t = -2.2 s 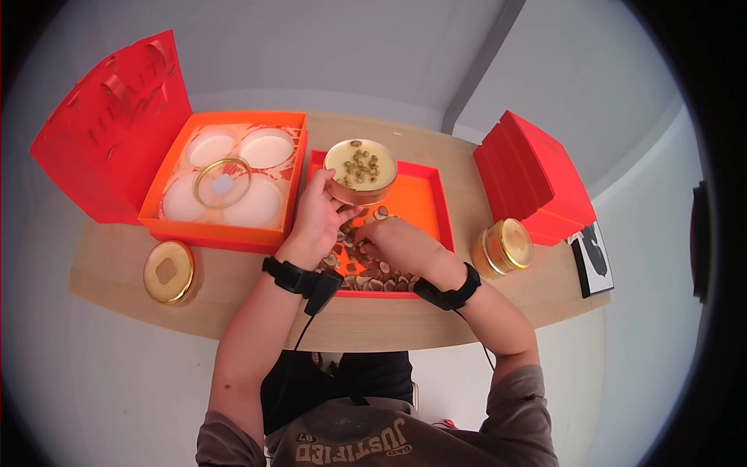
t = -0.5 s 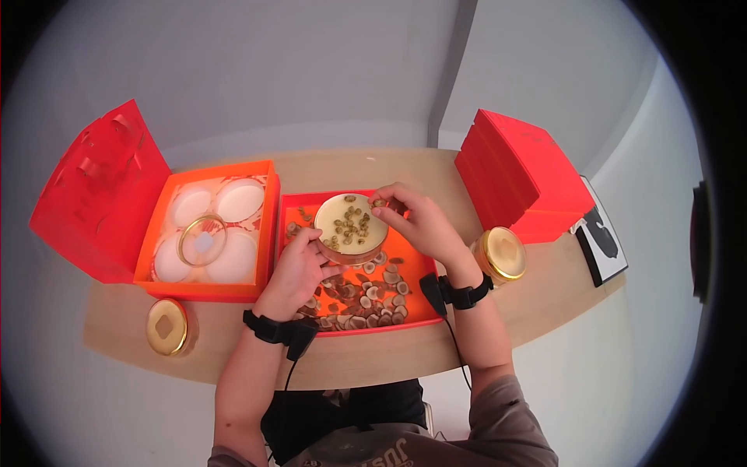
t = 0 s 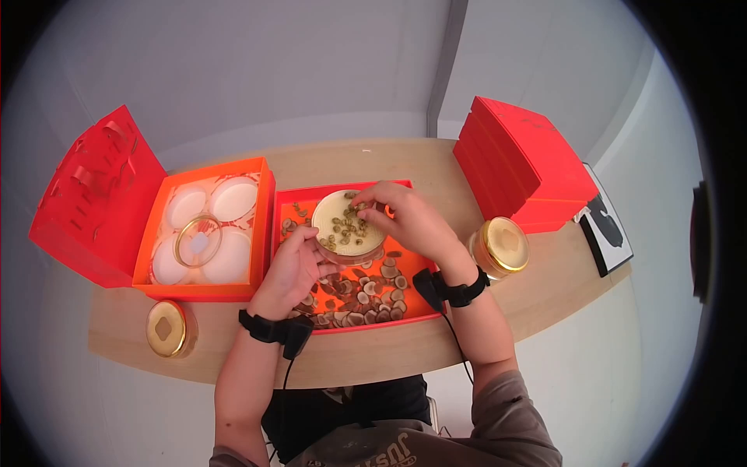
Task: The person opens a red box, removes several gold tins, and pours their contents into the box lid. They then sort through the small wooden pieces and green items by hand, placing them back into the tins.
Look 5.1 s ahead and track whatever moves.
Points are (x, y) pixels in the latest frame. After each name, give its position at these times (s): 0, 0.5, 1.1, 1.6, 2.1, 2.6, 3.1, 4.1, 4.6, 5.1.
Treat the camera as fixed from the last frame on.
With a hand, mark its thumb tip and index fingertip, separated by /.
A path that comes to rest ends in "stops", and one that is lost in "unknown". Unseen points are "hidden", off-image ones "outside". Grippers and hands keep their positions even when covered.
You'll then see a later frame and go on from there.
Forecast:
open round gold tin with cream insert: (349, 226) (349, 226) (350, 225) (345, 224) (346, 224) (347, 225) (349, 227) (304, 204) (297, 203) (297, 203)
bunch of small green dried pellets: (348, 224) (349, 224) (349, 223) (345, 224) (343, 224) (345, 225) (344, 228) (305, 200) (298, 198) (297, 198)
left hand: (312, 226)/(333, 227) (312, 225)/(327, 227) (311, 225)/(333, 227) (310, 225)/(330, 225) (310, 223)/(333, 227) (310, 225)/(332, 226) (313, 226)/(331, 227) (273, 212)/(290, 208) (265, 213)/(285, 206) (266, 212)/(285, 207)

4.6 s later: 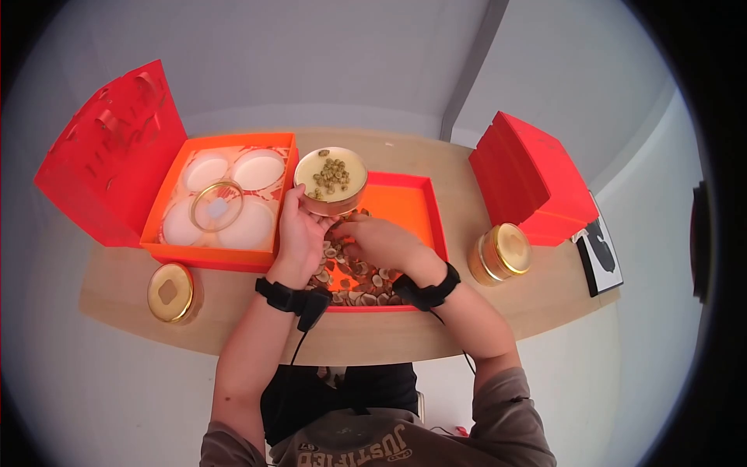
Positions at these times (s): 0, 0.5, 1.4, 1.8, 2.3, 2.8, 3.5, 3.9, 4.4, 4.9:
open round gold tin with cream insert: (330, 180) (330, 180) (331, 181) (331, 181) (331, 181) (331, 182) (370, 206) (379, 217) stops
bunch of small green dried pellets: (331, 175) (331, 175) (332, 176) (332, 176) (332, 177) (332, 177) (371, 203) (379, 215) (379, 218) (378, 211)
left hand: (298, 184)/(316, 182) (299, 184)/(317, 182) (300, 185)/(316, 182) (301, 185)/(314, 183) (299, 184)/(318, 183) (300, 185)/(314, 183) (337, 201)/(358, 205) (346, 207)/(361, 209) stops
right hand: (350, 253)/(340, 239) (345, 254)/(342, 251) (341, 261)/(338, 262) (344, 259)/(340, 258) (339, 258)/(338, 260) (345, 268)/(340, 264) (400, 189)/(394, 179) (393, 192)/(389, 183) stops

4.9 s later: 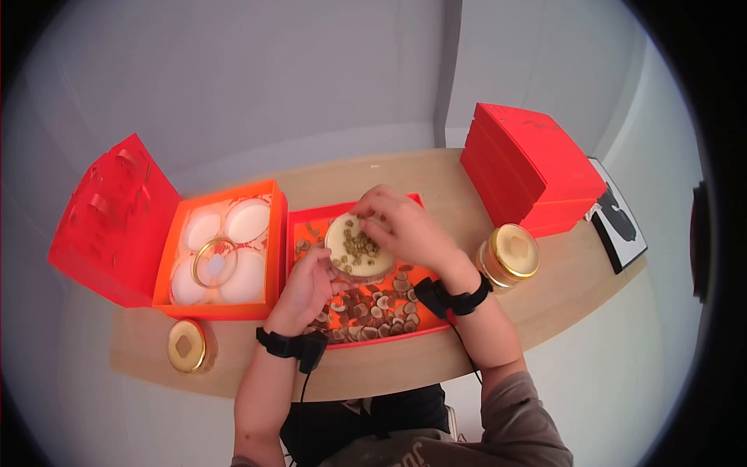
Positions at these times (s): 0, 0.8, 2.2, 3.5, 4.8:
open round gold tin with cream insert: (361, 248) (306, 223) (349, 240) (345, 237) (342, 236)
bunch of small green dried pellets: (360, 245) (305, 217) (345, 238) (344, 232) (338, 231)
left hand: (326, 247)/(346, 243) (278, 234)/(293, 233) (314, 238)/(334, 238) (310, 238)/(329, 238) (309, 239)/(334, 232)
right hand: (364, 227)/(358, 217) (362, 248)/(360, 238) (361, 228)/(357, 220) (362, 215)/(359, 210) (354, 226)/(353, 219)

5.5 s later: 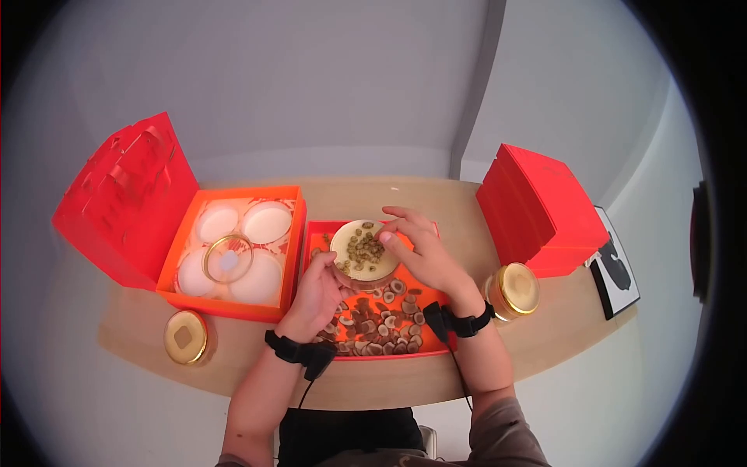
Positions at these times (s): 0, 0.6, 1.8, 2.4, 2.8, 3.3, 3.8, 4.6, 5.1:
open round gold tin with cream insert: (365, 253) (364, 251) (363, 264) (367, 265) (370, 264) (367, 265) (367, 274) stops
bunch of small green dried pellets: (364, 249) (362, 246) (362, 259) (365, 257) (367, 259) (364, 260) (360, 271) stops
left hand: (331, 250)/(347, 254) (331, 249)/(350, 250) (346, 256)/(352, 249) (344, 255)/(353, 253) (349, 259)/(355, 251) (353, 262)/(355, 252) (346, 256)/(348, 256) (357, 266)/(354, 257) (352, 268)/(352, 256)
right hand: (383, 241)/(382, 235) (383, 240)/(392, 224) (376, 256)/(388, 245) (379, 256)/(391, 245) (384, 249)/(393, 244) (381, 254)/(390, 245) (374, 257)/(382, 245) (372, 266)/(384, 251) (374, 260)/(384, 250)

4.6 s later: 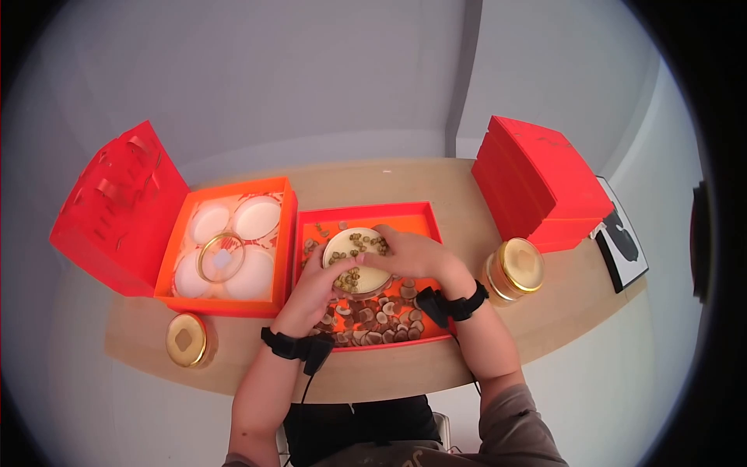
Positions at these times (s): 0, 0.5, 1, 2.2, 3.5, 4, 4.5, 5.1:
open round gold tin with cream insert: (358, 263) (359, 262) (361, 263) (360, 263) (362, 262) (357, 253) (427, 236) (427, 249)
bunch of small green dried pellets: (353, 258) (353, 260) (355, 260) (354, 264) (357, 265) (353, 249) (423, 232) (427, 242)
left hand: (347, 253)/(345, 244) (343, 256)/(343, 243) (344, 255)/(344, 242) (340, 260)/(345, 244) (344, 253)/(346, 242) (333, 243)/(345, 236) (341, 230)/(338, 224) (341, 256)/(339, 251)
right hand: (362, 252)/(376, 235) (364, 246)/(376, 235) (369, 250)/(378, 232) (365, 248)/(380, 240) (365, 256)/(377, 234) (378, 232)/(373, 229) (457, 214)/(433, 215) (460, 227)/(438, 228)

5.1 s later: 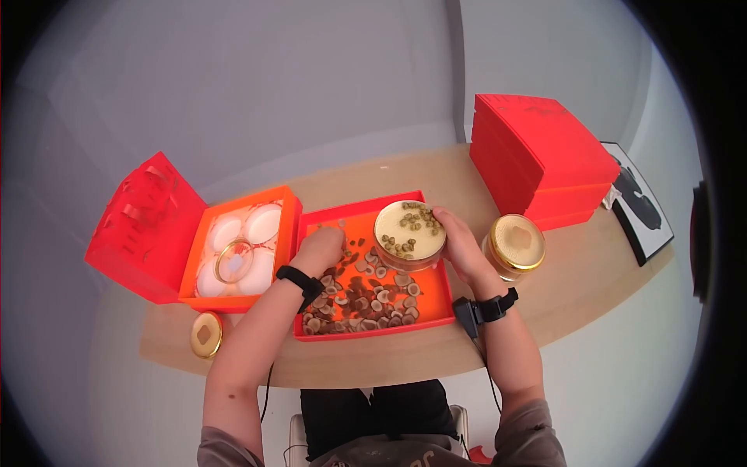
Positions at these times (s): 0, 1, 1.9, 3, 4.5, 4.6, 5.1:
left hand: (339, 251)/(339, 246) (344, 256)/(345, 251) (395, 223)/(403, 212) (407, 273)/(402, 240) (345, 251)/(337, 242) (346, 252)/(339, 243) (323, 235)/(324, 231)
right hand: (439, 209)/(421, 214) (433, 213)/(417, 220) (430, 214)/(414, 219) stops

